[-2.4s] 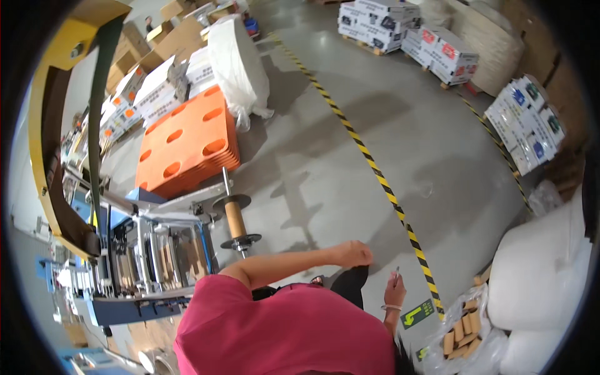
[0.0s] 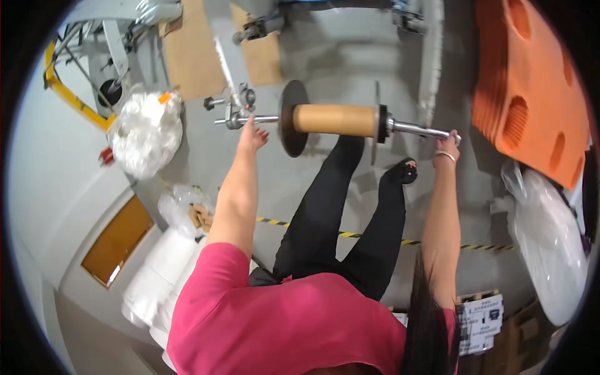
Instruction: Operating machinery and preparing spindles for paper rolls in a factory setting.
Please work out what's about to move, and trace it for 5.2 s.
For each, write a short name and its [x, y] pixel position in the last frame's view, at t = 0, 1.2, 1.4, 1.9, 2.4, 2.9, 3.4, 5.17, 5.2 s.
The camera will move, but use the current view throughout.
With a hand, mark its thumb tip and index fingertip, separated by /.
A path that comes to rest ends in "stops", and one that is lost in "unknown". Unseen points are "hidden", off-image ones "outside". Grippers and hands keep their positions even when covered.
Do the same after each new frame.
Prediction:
steel spindle shaft with fixed flange: [333, 120] [331, 123] [329, 120] [309, 111] [332, 111] [382, 181] [496, 234] [573, 120] [572, 121]
black removable flange disc: [380, 124] [386, 124] [386, 123] [357, 109] [381, 111] [435, 188] [528, 238] [582, 146] [581, 145]
brown cardboard core tube: [336, 120] [338, 122] [338, 119] [316, 111] [335, 110] [375, 179] [493, 237] [573, 116] [573, 116]
L-shaped metal hex key: hidden [436, 157] [436, 157] [432, 151] [438, 173] [444, 203] [510, 219] [547, 166] [547, 166]
left hand: [253, 113]/[261, 126] [215, 96]/[216, 98] [222, 132]/[224, 134] [262, 112]/[264, 116] [258, 118]/[258, 123] [245, 144]/[247, 154] [295, 171]/[300, 180] [488, 2]/[491, 7] [491, 2]/[493, 8]
right hand: [452, 132]/[447, 137] [446, 131]/[445, 136] [443, 129]/[441, 134] [448, 126]/[447, 132] [447, 134]/[444, 138] [475, 177]/[472, 181] [532, 193]/[530, 196] [557, 169]/[556, 171] [557, 169]/[556, 170]

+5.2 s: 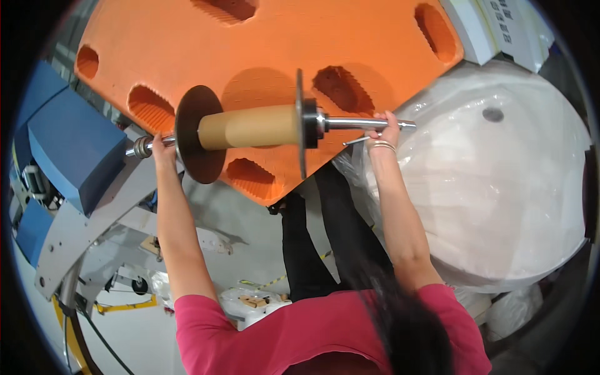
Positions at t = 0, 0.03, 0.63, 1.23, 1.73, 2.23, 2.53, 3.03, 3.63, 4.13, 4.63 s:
steel spindle shaft with fixed flange: [258, 127] [261, 123] [260, 114] [261, 140] [258, 159] [256, 157] [252, 158] [255, 159] [247, 151] [223, 106] [211, 105]
black removable flange disc: [305, 124] [304, 121] [304, 116] [298, 136] [299, 160] [294, 138] [295, 137] [296, 139] [292, 129] [260, 82] [263, 98]
brown cardboard core tube: [249, 128] [251, 124] [249, 115] [249, 142] [249, 161] [247, 163] [247, 161] [245, 165] [241, 154] [214, 113] [203, 106]
L-shaped metal hex key: [357, 141] [358, 140] [352, 147] [341, 163] [341, 186] [350, 142] [360, 144] [365, 130] [351, 109] [325, 55] [315, 84]
left hand: [162, 131]/[166, 132] [161, 128]/[167, 127] [314, 108]/[302, 90] [300, 162]/[288, 146] [307, 147]/[297, 144] [290, 141]/[281, 132] [295, 142]/[283, 133] [290, 135]/[280, 129] [285, 109]/[279, 113] [275, 90]/[244, 70] [262, 80]/[242, 62]
right hand: [389, 111]/[387, 118] [389, 109]/[387, 116] [373, 111]/[371, 115] [355, 128]/[354, 130] [351, 152]/[350, 155] [350, 106]/[350, 109] [353, 103]/[355, 100] [359, 125]/[356, 128] [347, 113]/[352, 104] [331, 58]/[326, 49] [336, 98]/[331, 91]

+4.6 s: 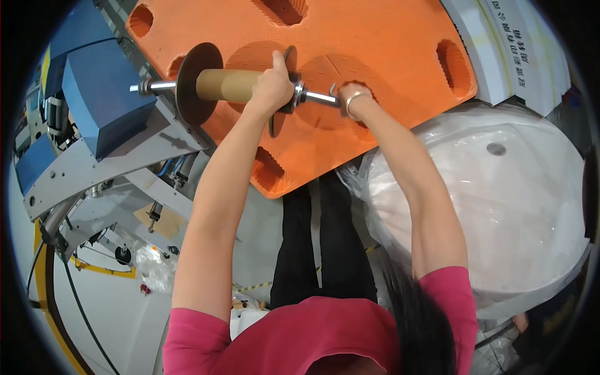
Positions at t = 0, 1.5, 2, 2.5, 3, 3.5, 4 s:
steel spindle shaft with fixed flange: [239, 86] [266, 74] [250, 56] [236, 45] [232, 48] [232, 48] [238, 46]
black removable flange disc: [286, 92] [306, 57] [293, 39] [286, 24] [285, 25] [288, 24] [291, 24]
brown cardboard core tube: [232, 85] [256, 80] [239, 62] [225, 51] [222, 53] [224, 52] [229, 51]
L-shaped metal hex key: [334, 91] [385, 48] [332, 56] [307, 36] [300, 38] [305, 37] [310, 43]
left hand: [289, 73]/[276, 55] [300, 45]/[285, 34] [284, 20]/[263, 5] [276, 7]/outside [282, 5]/outside [285, 5]/outside [290, 8]/outside
right hand: [350, 106]/[347, 100] [360, 44]/[357, 33] [339, 68]/[341, 70] [305, 38]/[309, 39] [301, 47]/[307, 46] [306, 46]/[311, 44] [311, 47]/[315, 44]

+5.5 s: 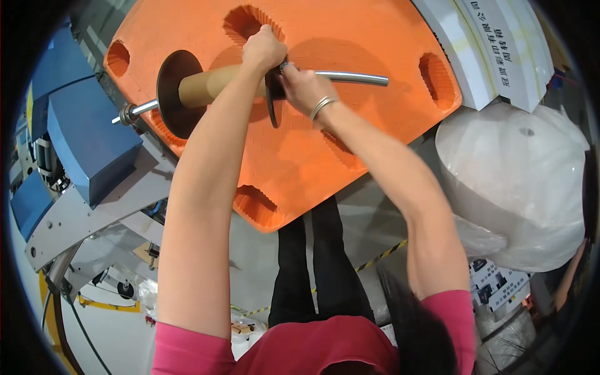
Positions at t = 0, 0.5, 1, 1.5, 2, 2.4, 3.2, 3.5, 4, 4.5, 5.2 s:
steel spindle shaft with fixed flange: [225, 83] [227, 84] [224, 91] [230, 90] [224, 92] [229, 91] [226, 93] [227, 92] [231, 93] [244, 88] [265, 138]
black removable flange disc: [272, 80] [276, 78] [278, 78] [280, 76] [275, 78] [281, 78] [277, 79] [282, 80] [280, 80] [287, 78] [305, 118]
brown cardboard core tube: [212, 87] [212, 87] [217, 93] [221, 92] [217, 94] [221, 94] [218, 95] [222, 95] [227, 95] [237, 90] [259, 141]
L-shaped metal hex key: [289, 71] [329, 41] [295, 79] [292, 69] [286, 70] [317, 36] [286, 68] [328, 46] [337, 51] [284, 101] [322, 163]
left hand: [276, 45]/[265, 35] [270, 34]/[266, 30] [270, 42]/[264, 34] [272, 41]/[265, 35] [271, 41]/[264, 35] [274, 42]/[266, 36] [272, 40]/[264, 37] [273, 41]/[264, 37] [262, 44]/[258, 47] [244, 104]/[237, 75] [281, 150]/[259, 125]
right hand: [284, 79]/[292, 77] [298, 65]/[298, 59] [291, 84]/[294, 81] [283, 79]/[291, 73] [283, 81]/[292, 70] [301, 65]/[298, 65] [289, 78]/[293, 78] [300, 66]/[299, 64] [310, 57]/[304, 56] [277, 104]/[292, 70] [316, 158]/[329, 130]

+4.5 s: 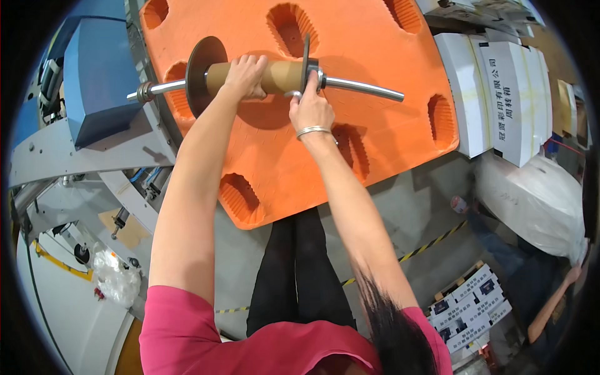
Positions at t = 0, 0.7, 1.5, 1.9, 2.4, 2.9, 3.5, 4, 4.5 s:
steel spindle shaft with fixed flange: [262, 78] [267, 132] [271, 142] [265, 145] [272, 146] [270, 143] [274, 138] [293, 129] [284, 142]
black removable flange disc: [309, 78] [311, 120] [306, 129] [301, 132] [315, 129] [311, 128] [351, 105] [365, 104] [403, 118]
brown cardboard core tube: [256, 78] [262, 131] [256, 147] [250, 149] [262, 150] [257, 147] [261, 143] [277, 136] [269, 145]
L-shaped metal hex key: [300, 97] [308, 165] [394, 105] [399, 108] [400, 104] [404, 109] [401, 108] [418, 117] [431, 105]
left hand: [257, 93]/[260, 64] [280, 147]/[266, 116] [291, 116]/[288, 130] [297, 133]/[285, 141] [313, 144]/[305, 146] [319, 164]/[312, 166] [373, 130]/[364, 139] [370, 130]/[360, 136] [417, 153]/[411, 154]
right hand: [293, 99]/[317, 72] [314, 161]/[333, 136] [381, 96]/[389, 97] [374, 104]/[377, 117] [376, 98]/[381, 113] [378, 100]/[382, 113] [379, 102]/[379, 107] [380, 99]/[376, 112] [415, 114]/[419, 113]

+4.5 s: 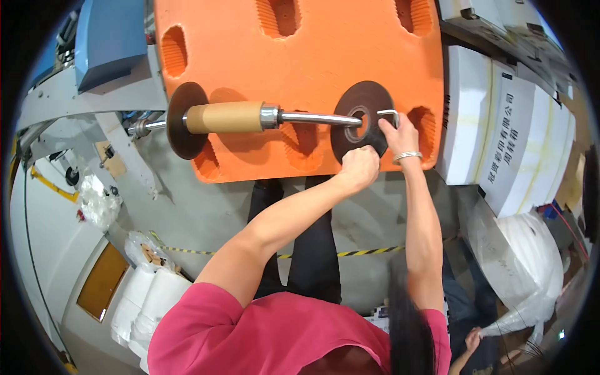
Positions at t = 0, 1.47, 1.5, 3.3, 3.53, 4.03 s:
steel spindle shaft with fixed flange: [239, 117] [247, 108] [243, 111] [244, 116] [240, 107] [230, 104]
black removable flange disc: [362, 123] [396, 127] stops
brown cardboard core tube: [225, 118] [250, 109] [245, 111] [457, 172] [443, 182] [285, 228]
L-shaped metal hex key: [393, 118] [342, 144] stops
left hand: [372, 162]/[367, 161] [244, 141]/[252, 142] [234, 128]/[245, 129] [227, 104]/[240, 102] [250, 102]/[256, 113] [237, 231]/[242, 239]
right hand: [384, 121]/[393, 121] [342, 114]/[343, 105] [345, 114]/[345, 106] [477, 206]/[475, 204] [472, 210]/[470, 209] [354, 191]/[359, 195]

